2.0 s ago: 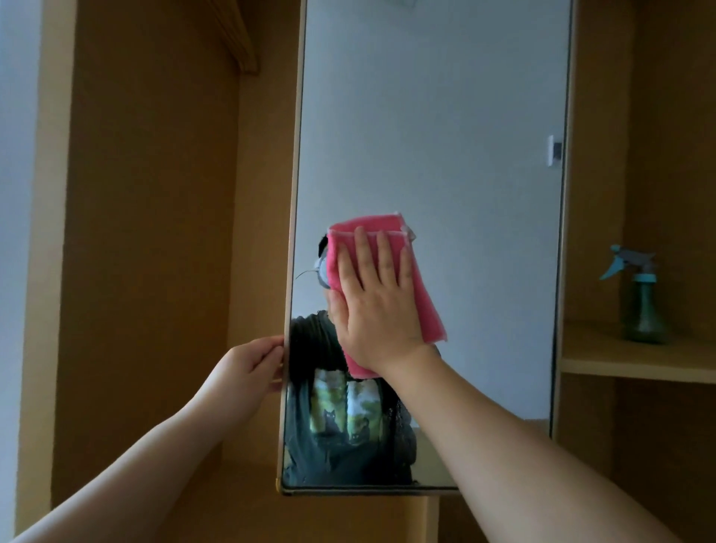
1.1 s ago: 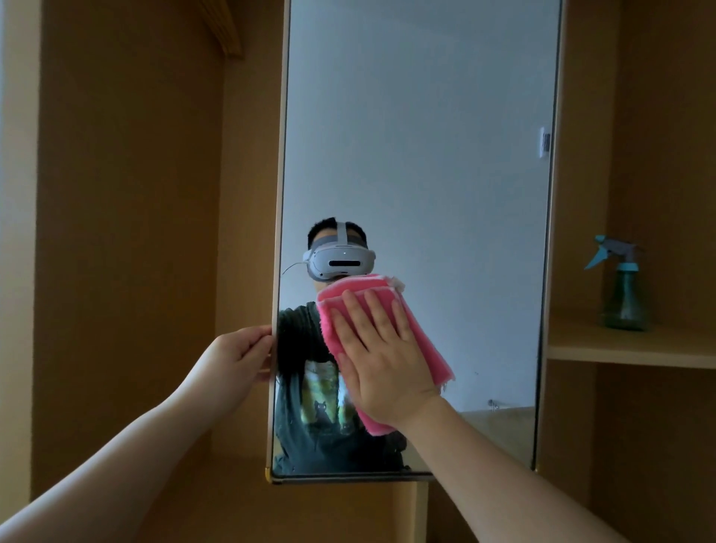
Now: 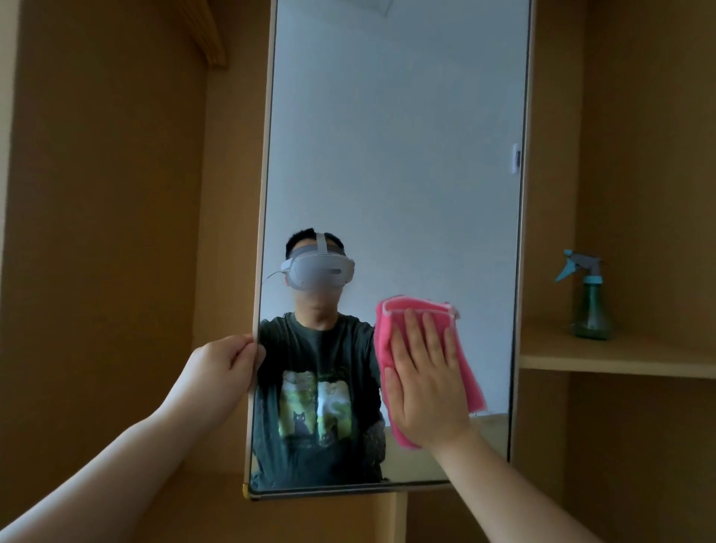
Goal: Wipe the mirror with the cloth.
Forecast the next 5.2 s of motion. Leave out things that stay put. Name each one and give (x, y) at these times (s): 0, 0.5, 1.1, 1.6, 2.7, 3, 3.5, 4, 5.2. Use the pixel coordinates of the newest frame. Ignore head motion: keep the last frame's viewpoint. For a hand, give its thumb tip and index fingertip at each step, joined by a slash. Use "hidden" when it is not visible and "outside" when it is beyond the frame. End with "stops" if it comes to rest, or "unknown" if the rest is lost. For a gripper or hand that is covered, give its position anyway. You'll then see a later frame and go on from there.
pink cleaning cloth: (426, 367) (444, 349) (491, 309) (488, 402) (436, 432) (393, 434) (318, 435) (278, 482) outside
left hand: (251, 343)/(265, 361) (252, 344)/(266, 360) (249, 345)/(264, 361) (250, 344)/(265, 360) (250, 345)/(265, 368) (252, 346)/(267, 365) (251, 346)/(265, 369) (251, 348)/(269, 363) outside
right hand: (390, 361)/(396, 318) (411, 341)/(412, 297) (463, 295)/(481, 257) (456, 388)/(471, 347) (402, 417)/(428, 375) (358, 424)/(382, 378) (274, 452)/(290, 396) (259, 524)/(242, 473) outside

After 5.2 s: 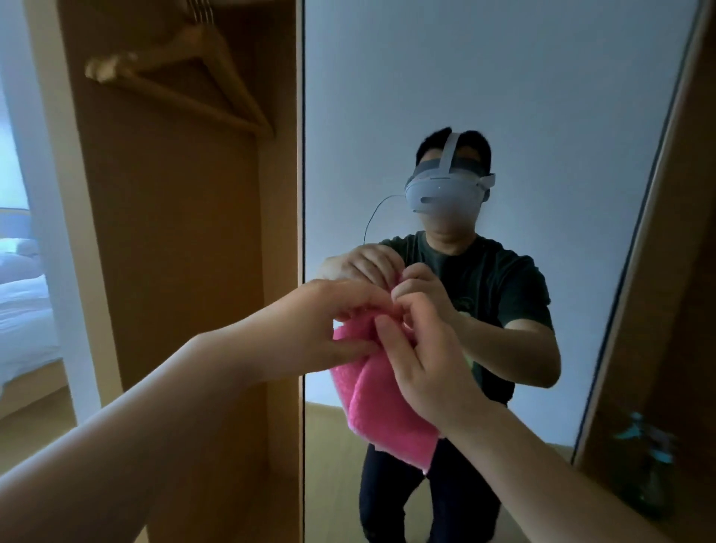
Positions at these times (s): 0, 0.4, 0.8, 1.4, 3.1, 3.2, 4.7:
pink cleaning cloth: (380, 390) (400, 280) (376, 187) outside outside outside outside
left hand: (380, 347)/(400, 314) (385, 221)/(396, 217) (373, 178)/(368, 171) outside unknown
right hand: (377, 315)/(380, 319) (407, 299)/(409, 244) (373, 168)/(394, 137) outside outside outside outside

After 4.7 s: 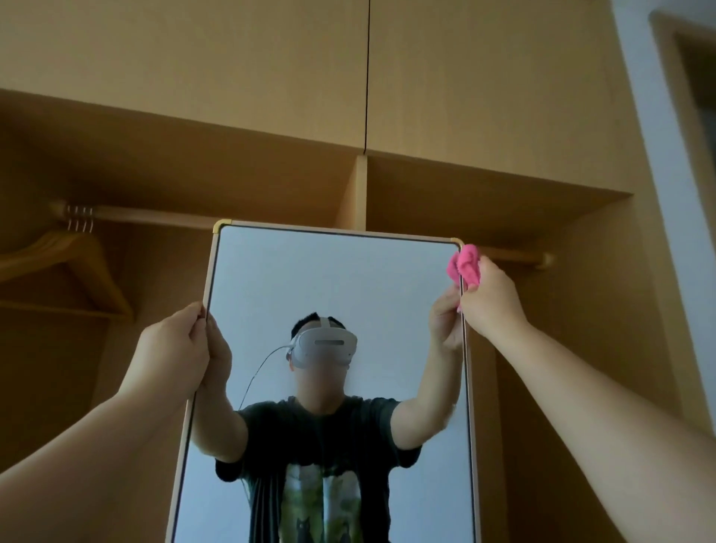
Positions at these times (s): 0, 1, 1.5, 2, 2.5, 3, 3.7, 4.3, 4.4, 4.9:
pink cleaning cloth: (468, 266) (474, 367) (476, 403) (476, 451) (477, 491) outside outside outside outside outside
left hand: (169, 286)/(137, 311) (185, 401)/(197, 389) (177, 438)/(191, 461) (174, 479)/(192, 500) outside/(182, 534) outside outside outside outside outside
right hand: (470, 294)/(461, 272) (474, 389)/(462, 355) (477, 430)/(466, 391) (477, 471)/(467, 441) (478, 522)/(469, 473) outside/(473, 534) outside outside outside outside

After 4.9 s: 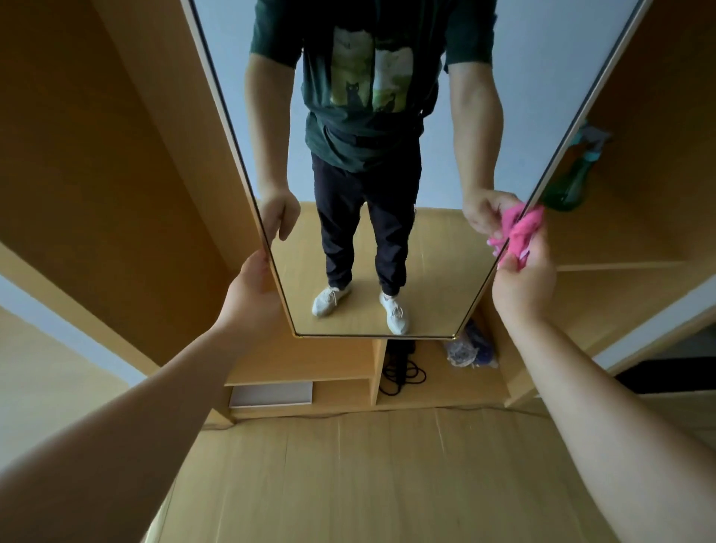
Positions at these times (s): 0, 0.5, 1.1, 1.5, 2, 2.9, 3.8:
pink cleaning cloth: (522, 233) (502, 272) (479, 312) (472, 321) (477, 329) outside hidden
left hand: (287, 289)/(281, 247) (284, 308)/(281, 254) (270, 316)/(276, 259) (270, 315)/(272, 260) (274, 316)/(271, 273) outside unknown
right hand: (517, 257)/(529, 217) (494, 292)/(510, 254) (477, 330)/(477, 301) (472, 337)/(468, 312) (480, 341)/(484, 314) outside unknown

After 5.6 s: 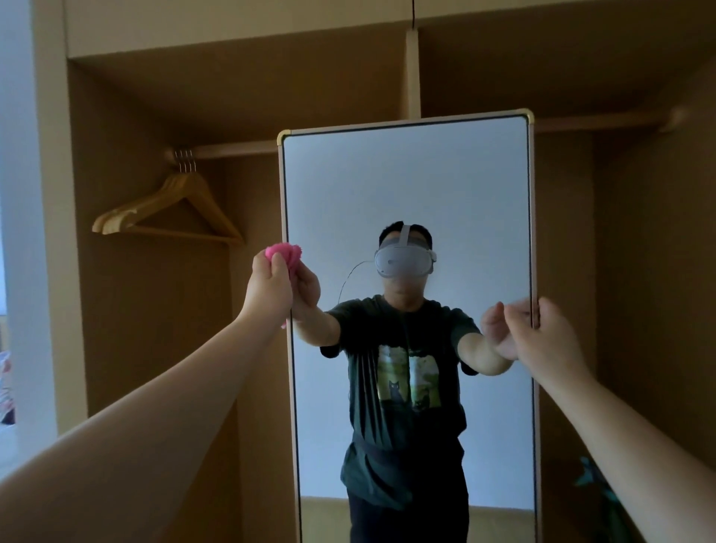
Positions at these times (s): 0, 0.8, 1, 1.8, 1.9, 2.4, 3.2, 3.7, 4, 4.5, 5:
pink cleaning cloth: (283, 257) (284, 323) (284, 339) (288, 411) (289, 420) (291, 479) outside outside outside outside outside
left hand: (281, 252)/(291, 254) (279, 320)/(292, 315) (281, 334)/(292, 330) (283, 410)/(290, 403) (285, 418)/(291, 411) (288, 474)/(295, 465) outside/(298, 539) outside outside outside outside
right hand: (509, 302)/(513, 315) (515, 367)/(518, 367) (513, 384)/(517, 381) (513, 463)/(520, 460) (513, 471)/(519, 469) outside/(531, 509) outside outside outside outside outside

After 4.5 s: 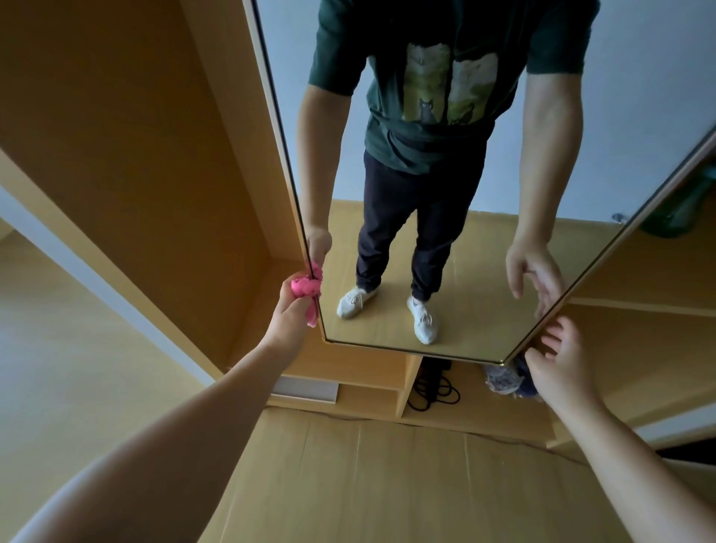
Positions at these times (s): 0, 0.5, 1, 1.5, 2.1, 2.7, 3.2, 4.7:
pink cleaning cloth: (305, 291) (310, 312) (303, 347) (378, 385) (435, 390) (478, 376) (453, 365) (310, 355)
left hand: (306, 301)/(309, 276) (311, 321)/(315, 297) (298, 349)/(305, 327) (372, 390)/(384, 369) (376, 372)/(382, 354) (313, 316)/(316, 324) (313, 317)/(317, 326) (297, 314)/(303, 317)
right hand: (529, 350)/(553, 314) (512, 362)/(533, 331) (496, 385)/(518, 357) (395, 402)/(413, 353) (435, 397)/(435, 379) (476, 379)/(483, 376) (439, 365)/(446, 345) (310, 369)/(312, 363)

